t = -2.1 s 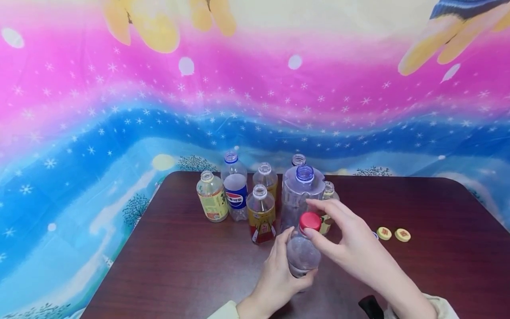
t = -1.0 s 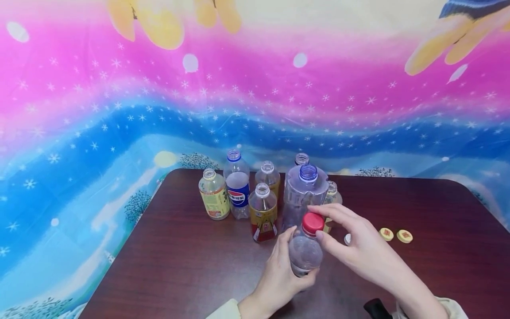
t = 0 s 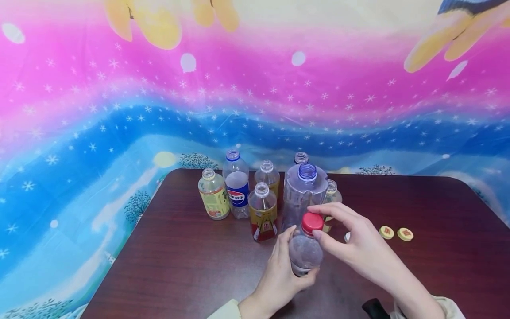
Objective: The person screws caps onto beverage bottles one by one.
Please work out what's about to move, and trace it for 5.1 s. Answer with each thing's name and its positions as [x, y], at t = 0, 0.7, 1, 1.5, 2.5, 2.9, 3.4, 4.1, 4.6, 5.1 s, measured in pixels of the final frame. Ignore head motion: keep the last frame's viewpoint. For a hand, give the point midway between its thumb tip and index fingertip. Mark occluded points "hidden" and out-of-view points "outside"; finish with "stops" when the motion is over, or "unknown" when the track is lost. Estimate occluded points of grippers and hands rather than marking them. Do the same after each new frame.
clear water bottle with red and white label: [305, 253] [306, 253] [305, 253] [306, 253] [304, 252] [305, 252] [304, 253] [285, 254] [223, 226] [184, 211]
red bottle cap: [312, 222] [312, 222] [312, 221] [312, 221] [312, 220] [312, 220] [311, 221] [288, 221] [212, 193] [163, 177]
left hand: [310, 249] [311, 249] [311, 249] [311, 248] [310, 247] [311, 247] [310, 248] [290, 248] [223, 223] [181, 207]
right hand: [313, 224] [314, 222] [314, 222] [313, 223] [313, 221] [313, 222] [314, 223] [365, 203] [400, 205] [419, 228]

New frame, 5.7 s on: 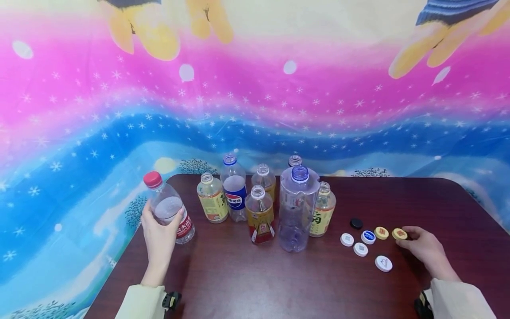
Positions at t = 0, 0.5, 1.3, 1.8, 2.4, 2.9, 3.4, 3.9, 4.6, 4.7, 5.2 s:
small bottle with pale yellow label: [212, 198] [212, 198] [212, 198] [212, 198] [212, 198] [212, 198] [210, 198] [208, 206] [224, 231] [230, 235] [272, 254]
yellow bottle cap with red logo: [399, 234] [398, 234] [398, 236] [399, 234] [406, 225] [402, 228] [396, 228] [394, 228] [384, 218] [379, 217] [347, 218]
left hand: [167, 206] [169, 205] [165, 206] [177, 207] [205, 189] [209, 189] [210, 191] [211, 196] [226, 221] [231, 225] [278, 243]
right hand: [406, 236] [406, 236] [406, 238] [408, 238] [415, 225] [410, 230] [404, 230] [400, 229] [388, 218] [383, 216] [350, 218]

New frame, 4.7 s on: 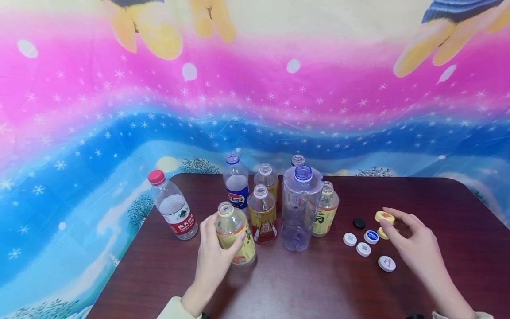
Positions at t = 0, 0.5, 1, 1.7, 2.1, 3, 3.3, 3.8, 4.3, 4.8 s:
small bottle with pale yellow label: [235, 236] [276, 255] [301, 259] stops
yellow bottle cap with red logo: [384, 217] [353, 219] [321, 228] [304, 237] stops
left hand: [234, 224] [280, 243] [307, 253] [308, 258] stops
right hand: [387, 216] [354, 218] [320, 228] [303, 237] [303, 239] [304, 235] [305, 234] [304, 235] stops

